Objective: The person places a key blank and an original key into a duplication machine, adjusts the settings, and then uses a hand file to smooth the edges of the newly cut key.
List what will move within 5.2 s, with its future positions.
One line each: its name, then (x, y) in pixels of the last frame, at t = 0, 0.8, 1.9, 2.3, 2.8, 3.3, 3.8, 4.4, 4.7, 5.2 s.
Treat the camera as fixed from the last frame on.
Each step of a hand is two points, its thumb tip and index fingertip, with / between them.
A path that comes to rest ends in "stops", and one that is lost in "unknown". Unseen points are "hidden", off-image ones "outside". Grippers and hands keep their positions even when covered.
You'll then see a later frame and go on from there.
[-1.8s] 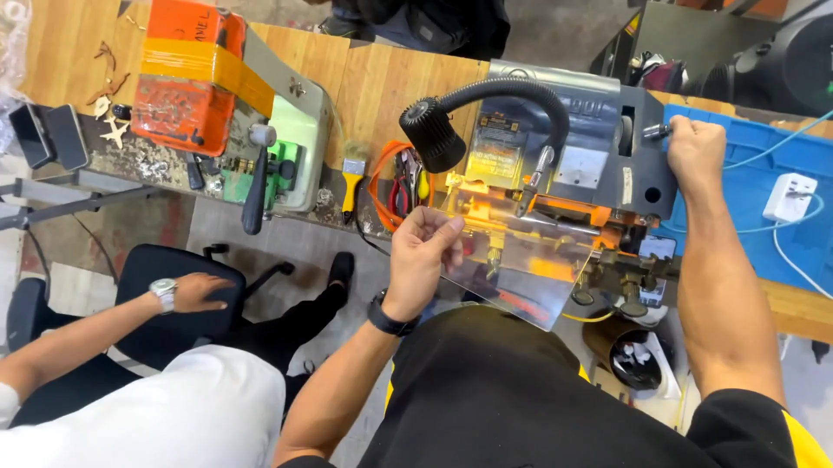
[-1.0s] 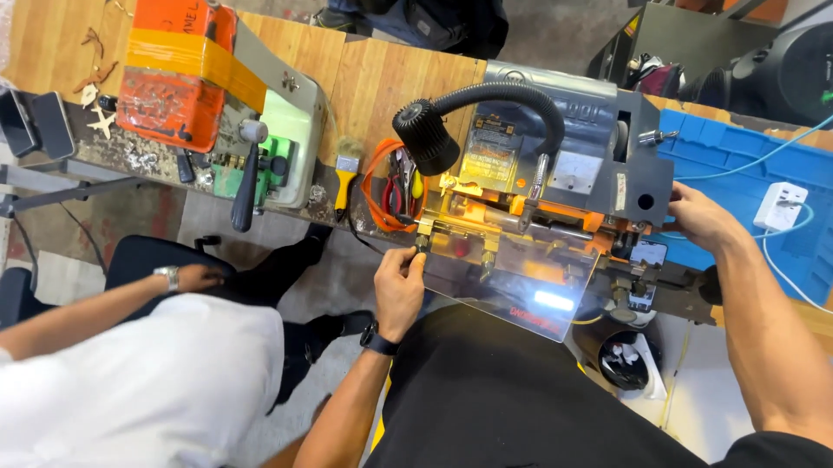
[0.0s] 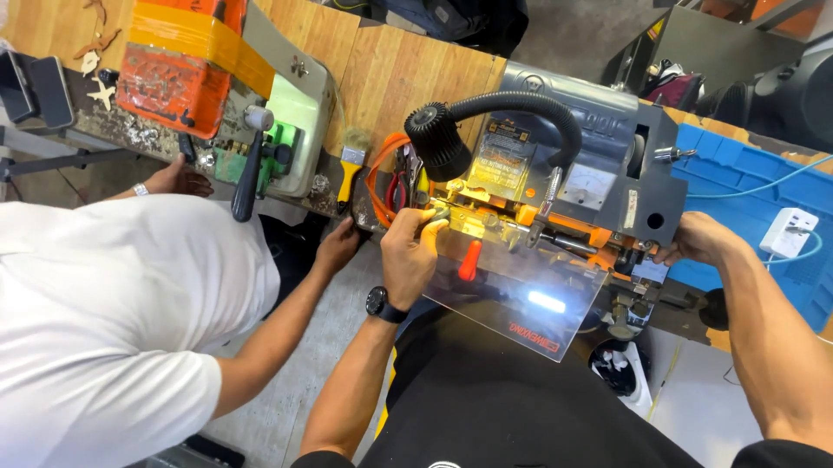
clear acrylic safety shield: (514, 291) (514, 291) (514, 291) (514, 291) (505, 274) (507, 207) (538, 239) (517, 215) stops
key clamp carriage with red lever: (476, 222) (469, 224) (471, 208) (464, 202) (472, 206) (483, 204) (482, 213) (471, 208) stops
left hand: (437, 221)/(437, 220) (432, 215)/(433, 210) (435, 213)/(434, 201) (429, 208)/(427, 195) (430, 213)/(431, 206) (439, 218)/(440, 210) (439, 224)/(440, 215) (433, 219)/(432, 208) stops
right hand: (657, 226)/(646, 238) (653, 221)/(630, 223) (675, 233)/(667, 235) (673, 237)/(663, 231) (552, 315)/(534, 306) (578, 264)/(552, 255) (644, 261)/(591, 255) (667, 255)/(668, 258) (665, 262)/(664, 265) (653, 263)/(651, 265)

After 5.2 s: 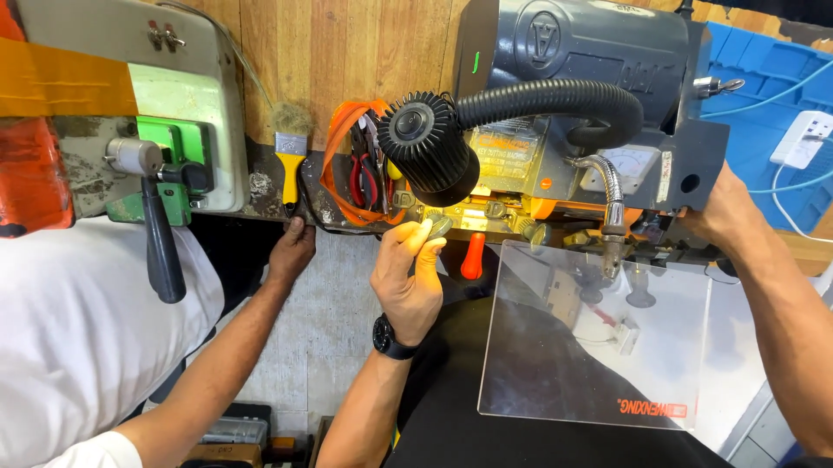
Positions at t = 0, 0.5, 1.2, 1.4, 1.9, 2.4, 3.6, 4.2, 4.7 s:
key clamp carriage with red lever: (478, 217) (477, 216) (474, 213) (473, 213) (472, 214) (474, 215) (468, 221) (471, 234) (471, 234)
metal original key: (406, 200) (406, 200) (403, 196) (401, 196) (400, 197) (401, 198) (458, 160) (464, 192) (464, 192)
left hand: (437, 238)/(428, 226) (435, 239)/(427, 227) (432, 236)/(421, 223) (430, 236)/(421, 224) (430, 237)/(419, 225) (424, 237)/(424, 231) (438, 253)/(432, 236) (465, 239)/(483, 224) (492, 272)/(499, 258)
right hand: (665, 207)/(664, 210) (664, 205)/(662, 205) (657, 206)/(653, 204) (667, 198)/(665, 196) (689, 195)/(685, 189) (678, 200)/(675, 192) (768, 96)/(765, 127) (487, 268)/(493, 279) (501, 272)/(500, 269)

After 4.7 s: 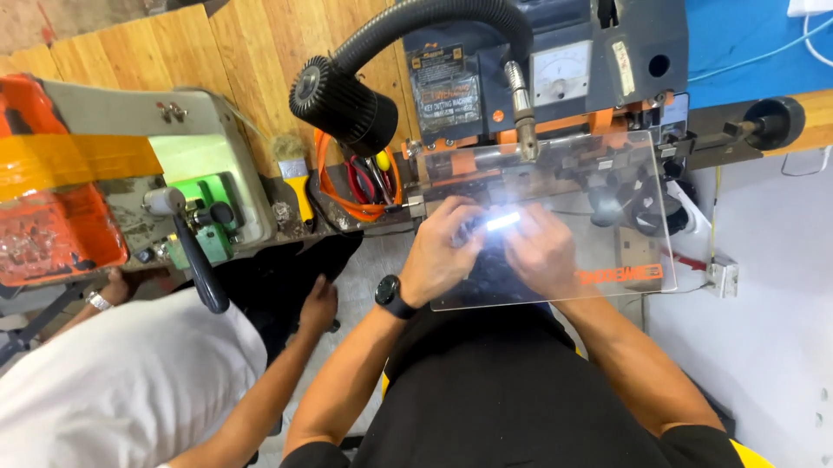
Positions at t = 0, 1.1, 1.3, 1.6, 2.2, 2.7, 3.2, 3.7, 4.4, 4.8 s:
key clamp carriage with red lever: (453, 198) (453, 198) (453, 198) (453, 198) (453, 198) (453, 198) (490, 207) (485, 206) (496, 208) (487, 208)
metal original key: (411, 151) (411, 151) (411, 151) (411, 151) (411, 151) (411, 151) (459, 176) (454, 177) (424, 217) (412, 215)
left hand: (485, 231)/(489, 217) (477, 213)/(487, 214) (479, 218)/(490, 217) (484, 223)/(490, 219) (472, 219)/(483, 207) (459, 270)/(454, 253) (465, 245)/(459, 238) (464, 243)/(456, 235) (464, 230)/(456, 223) (462, 229)/(445, 220)
right hand: (504, 232)/(501, 230) (496, 246)/(514, 237) (516, 237)/(504, 254) (495, 255)/(523, 255) (495, 236)/(494, 252) (590, 240)/(607, 206) (688, 40)/(668, 54) outside/(738, 12) (705, 110)/(690, 125) (700, 92)/(690, 111)

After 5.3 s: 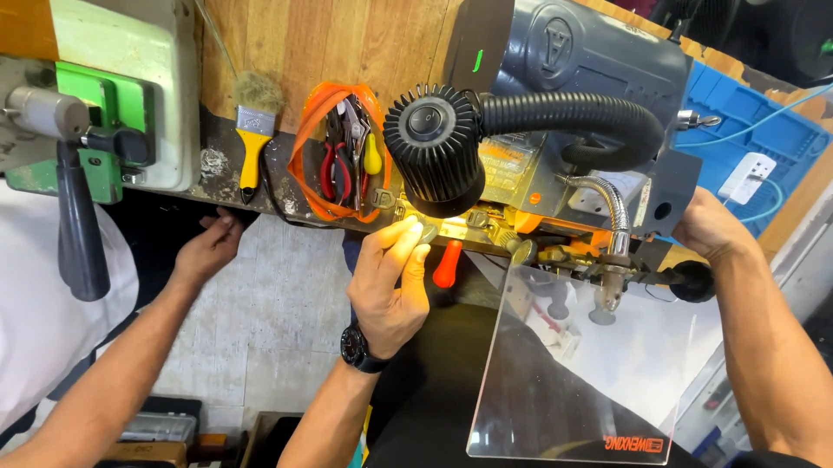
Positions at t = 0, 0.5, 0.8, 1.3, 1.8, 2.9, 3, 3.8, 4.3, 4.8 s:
key clamp carriage with red lever: (456, 226) (452, 229) (449, 230) (445, 232) (444, 234) (443, 237) (442, 236) (443, 236) (405, 238) (374, 223)
dark-headed key: (480, 220) (474, 224) (471, 225) (467, 228) (467, 230) (466, 232) (465, 230) (466, 232) hidden hidden
metal original key: (388, 200) (383, 204) (378, 206) (374, 210) (373, 212) (373, 215) (372, 215) (374, 216) (389, 195) (350, 184)
left hand: (423, 246)/(418, 233) (416, 244)/(412, 232) (415, 245)/(409, 233) (411, 248)/(407, 235) (408, 253)/(403, 240) (409, 253)/(402, 240) (408, 253)/(402, 242) (407, 254)/(402, 241) (351, 291)/(360, 281) (379, 248)/(397, 237)
right hand: (647, 196)/(638, 206) (640, 204)/(631, 213) (639, 207)/(629, 216) (637, 208)/(626, 217) (642, 207)/(631, 216) (656, 203)/(644, 209) (656, 202)/(644, 208) (659, 205)/(646, 210) (664, 220)/(660, 223) (369, 288)/(383, 282)

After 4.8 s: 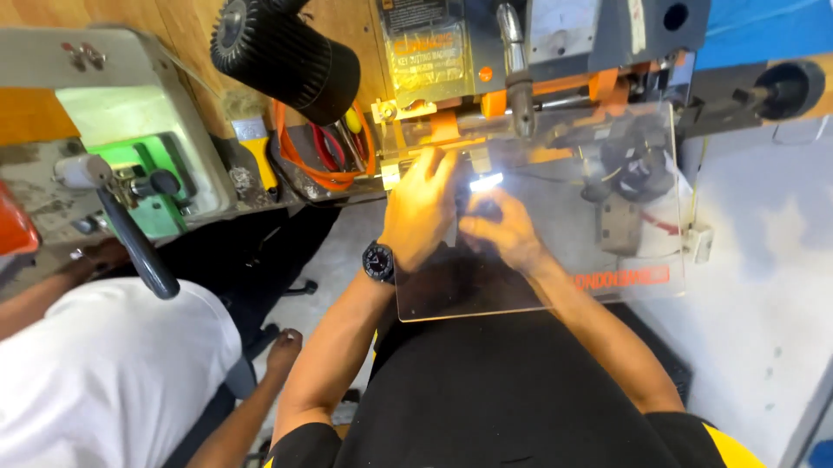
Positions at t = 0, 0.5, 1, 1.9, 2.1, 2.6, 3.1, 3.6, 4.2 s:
black gooseneck lamp: (286, 58) (286, 58) (286, 58) (355, 149) (365, 162) (374, 155) (372, 148) stops
left hand: (446, 175)/(458, 156) (430, 165)/(444, 160) (448, 172)/(452, 169) unknown
right hand: (456, 221)/(467, 212) (465, 195)/(469, 200) (460, 191)/(483, 171) (512, 139)/(507, 134) (513, 132)/(522, 123) (502, 131)/(530, 119) (506, 159)/(529, 152) (538, 222)/(556, 220) (543, 224)/(558, 223)

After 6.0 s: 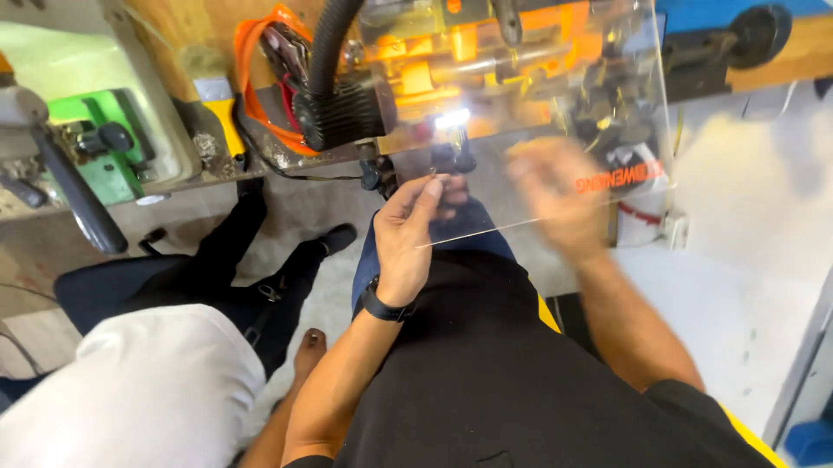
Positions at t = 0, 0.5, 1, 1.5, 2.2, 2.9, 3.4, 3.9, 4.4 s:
dark-headed key: (433, 175) (471, 187) (429, 218) (362, 248) (348, 267) (325, 241) (256, 257) (144, 209) (115, 245)
small silver lock cylinder: hidden hidden hidden hidden hidden hidden (155, 176) (131, 194) (87, 232)
left hand: (438, 180)/(448, 174) (484, 195)/(482, 179) (434, 217)/(432, 201) (377, 252)/(374, 234) (339, 271)/(347, 257) (284, 248)/(286, 232) (183, 183)/(180, 178) (121, 201)/(126, 180) (78, 235)/(76, 215)

